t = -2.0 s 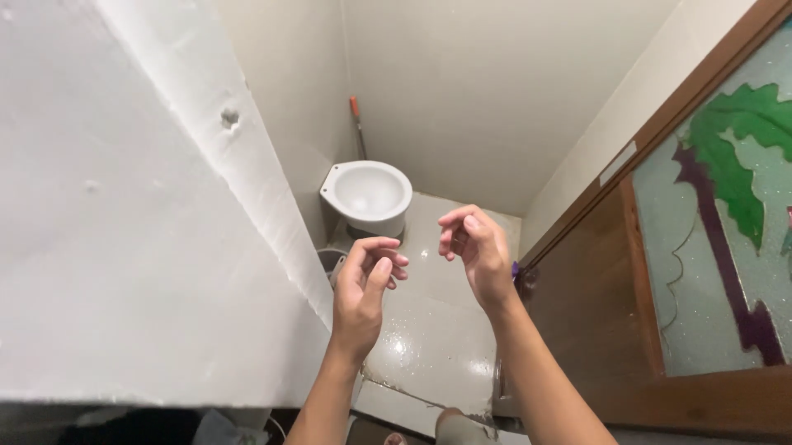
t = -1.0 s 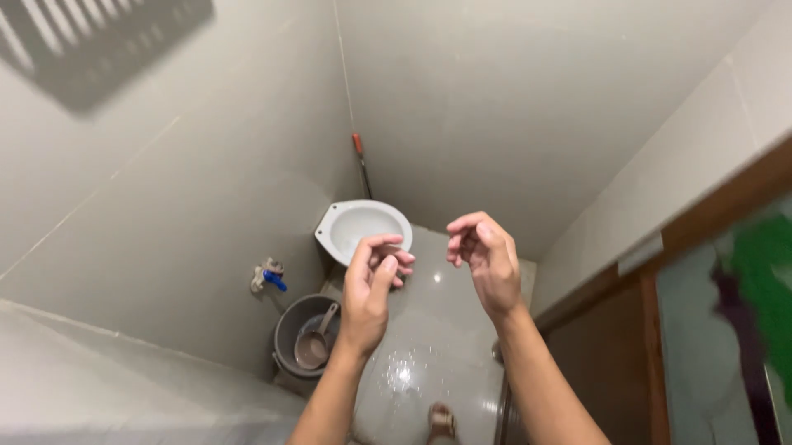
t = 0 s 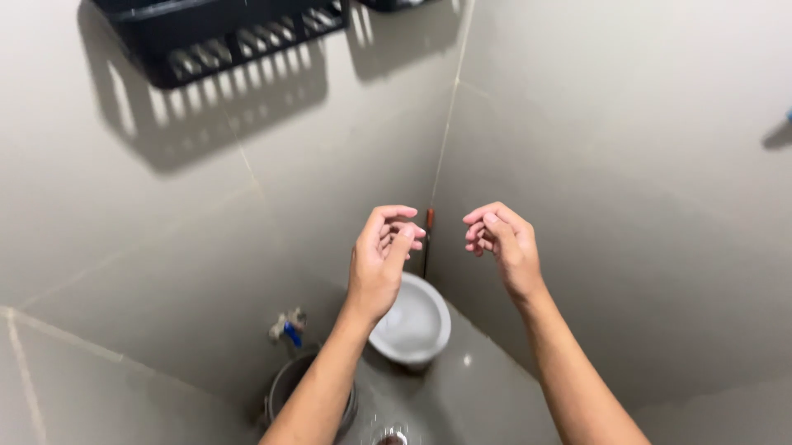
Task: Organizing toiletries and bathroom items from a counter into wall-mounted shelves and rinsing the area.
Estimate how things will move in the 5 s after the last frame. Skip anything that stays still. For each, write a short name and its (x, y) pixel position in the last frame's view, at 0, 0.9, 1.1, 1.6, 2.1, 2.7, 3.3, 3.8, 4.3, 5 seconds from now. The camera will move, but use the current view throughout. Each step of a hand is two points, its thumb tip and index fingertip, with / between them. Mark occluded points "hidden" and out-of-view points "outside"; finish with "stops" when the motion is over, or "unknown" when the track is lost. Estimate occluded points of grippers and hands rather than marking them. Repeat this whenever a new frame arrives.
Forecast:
left hand: (411, 228)/(412, 214) outside outside outside outside outside outside outside outside outside
right hand: (491, 216)/(470, 222) (454, 29)/(449, 34) outside outside outside outside outside outside outside outside

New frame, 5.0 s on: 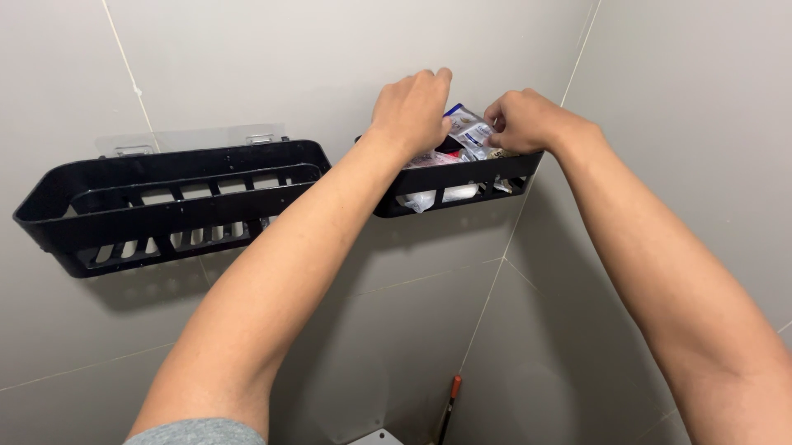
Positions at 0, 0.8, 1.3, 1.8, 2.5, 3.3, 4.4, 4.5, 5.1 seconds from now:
white and blue Dove sachet: (473, 132) (477, 128) (477, 117) (477, 113) (498, 87) (497, 118) outside outside hidden
silver foil sachet: hidden hidden hidden (482, 186) (447, 133) (385, 167) outside hidden hidden
left hand: (446, 120)/(437, 90) (466, 164)/(441, 141) (442, 161)/(441, 150) (444, 161)/(436, 151) (444, 125)/(432, 116) (371, 136)/(352, 132) unknown
right hand: (490, 148)/(503, 138) (495, 136)/(496, 131) (497, 127)/(500, 122) (491, 133)/(496, 120) (502, 109)/(505, 98) (492, 141)/(482, 127) outside outside unknown

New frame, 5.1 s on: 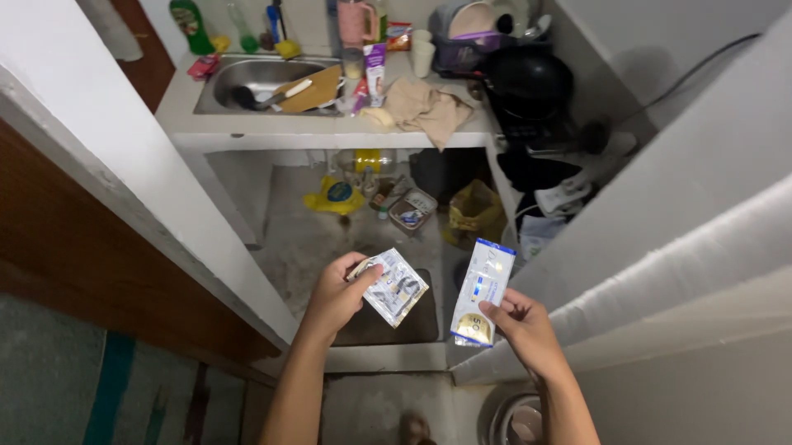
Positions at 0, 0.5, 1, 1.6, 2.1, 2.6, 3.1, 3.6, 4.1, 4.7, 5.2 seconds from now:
white and blue Dove sachet: (483, 293) (450, 198) (436, 170) (386, 115) (358, 93) (363, 83) (362, 86) (347, 84) (338, 77) stops
silver foil sachet: (392, 287) (371, 227) (349, 183) (310, 107) (304, 83) (327, 69) (333, 64) (331, 67) (324, 69) (316, 67) (316, 67)
left hand: (379, 266)/(379, 271) (359, 213)/(359, 220) (340, 172)/(339, 179) (303, 100)/(302, 106) (299, 77)/(295, 83) (322, 63)/(318, 67) (331, 60)/(329, 63) (328, 63)/(329, 65) (318, 69)/(317, 66) (316, 47)/(319, 50) (371, 13)/(373, 22)
right hand: (485, 305)/(476, 297) (450, 207)/(443, 202) (436, 180)/(431, 173) (384, 119)/(383, 119) (357, 93)/(358, 94) (360, 83)/(360, 84) (357, 89)/(359, 90) (343, 84)/(347, 88) (335, 78)/(347, 77) (344, 67)/(349, 72) (394, 42)/(389, 46)

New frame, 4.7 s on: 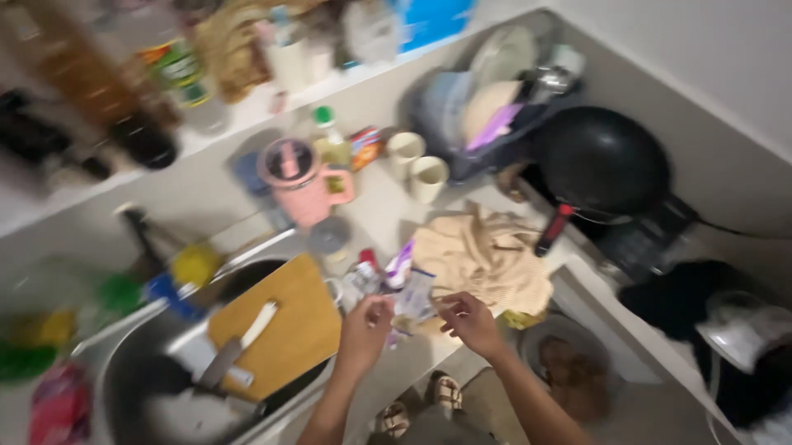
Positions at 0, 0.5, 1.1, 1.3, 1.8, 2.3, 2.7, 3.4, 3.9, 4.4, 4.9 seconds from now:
left hand: (388, 308)/(388, 303) (601, 330)/(601, 335) outside outside outside outside unknown
right hand: (443, 307)/(445, 300) (653, 354)/(622, 344) outside outside outside outside unknown

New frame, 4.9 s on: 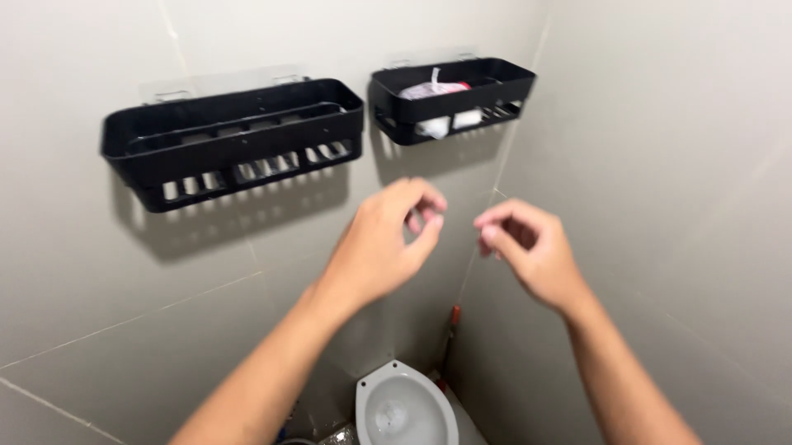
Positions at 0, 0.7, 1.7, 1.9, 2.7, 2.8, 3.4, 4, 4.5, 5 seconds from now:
white soap in a mesh bag: (439, 108) (439, 108) (469, 63) (469, 52) (472, 47) (470, 48) (472, 41) (486, 29) (432, 149) (323, 324)
red tube with gold band: (463, 87) (463, 87) (463, 87) (463, 87) (429, 97) (430, 98) (419, 87) (383, 23) (332, 217) outside
left hand: (437, 222)/(437, 207) (417, 75)/(421, 65) (418, 69)/(419, 65) (426, 88)/(422, 79) (412, 97)/(414, 84) (411, 95)/(414, 87) (403, 77)/(412, 67) (387, 45)/(366, 30) (376, 237)/(369, 233) outside
right hand: (488, 229)/(482, 226) (471, 84)/(465, 81) (489, 29)/(489, 30) (498, 18)/(501, 20) (513, 17)/(509, 18) (509, 19)/(506, 21) (511, 14)/(511, 19) (520, 4)/(517, 7) (458, 121)/(456, 127) (327, 289)/(324, 297)

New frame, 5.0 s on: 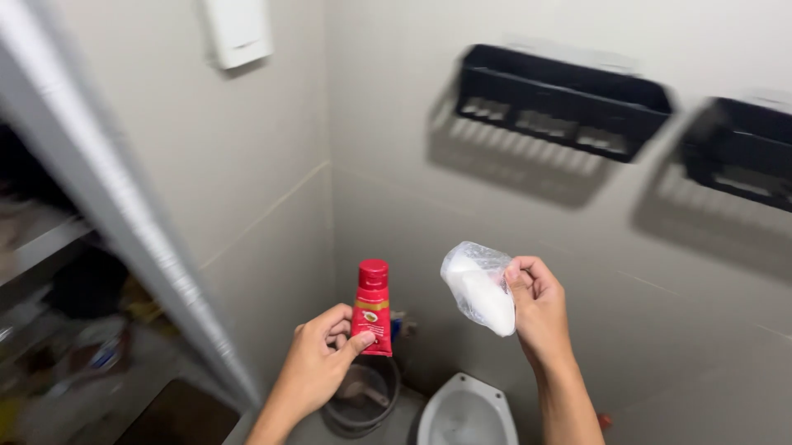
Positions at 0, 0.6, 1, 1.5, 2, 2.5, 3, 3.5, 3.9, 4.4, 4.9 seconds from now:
white soap in a mesh bag: (480, 288) (225, 336) (76, 367) outside outside outside outside outside outside outside outside
red tube with gold band: (372, 308) (68, 369) outside outside outside outside outside outside outside outside outside
left hand: (373, 334)/(370, 329) (75, 398)/(73, 404) outside outside outside outside outside outside outside outside outside
right hand: (511, 265)/(503, 269) (246, 301)/(245, 307) (100, 327)/(103, 332) outside outside outside outside outside outside outside outside

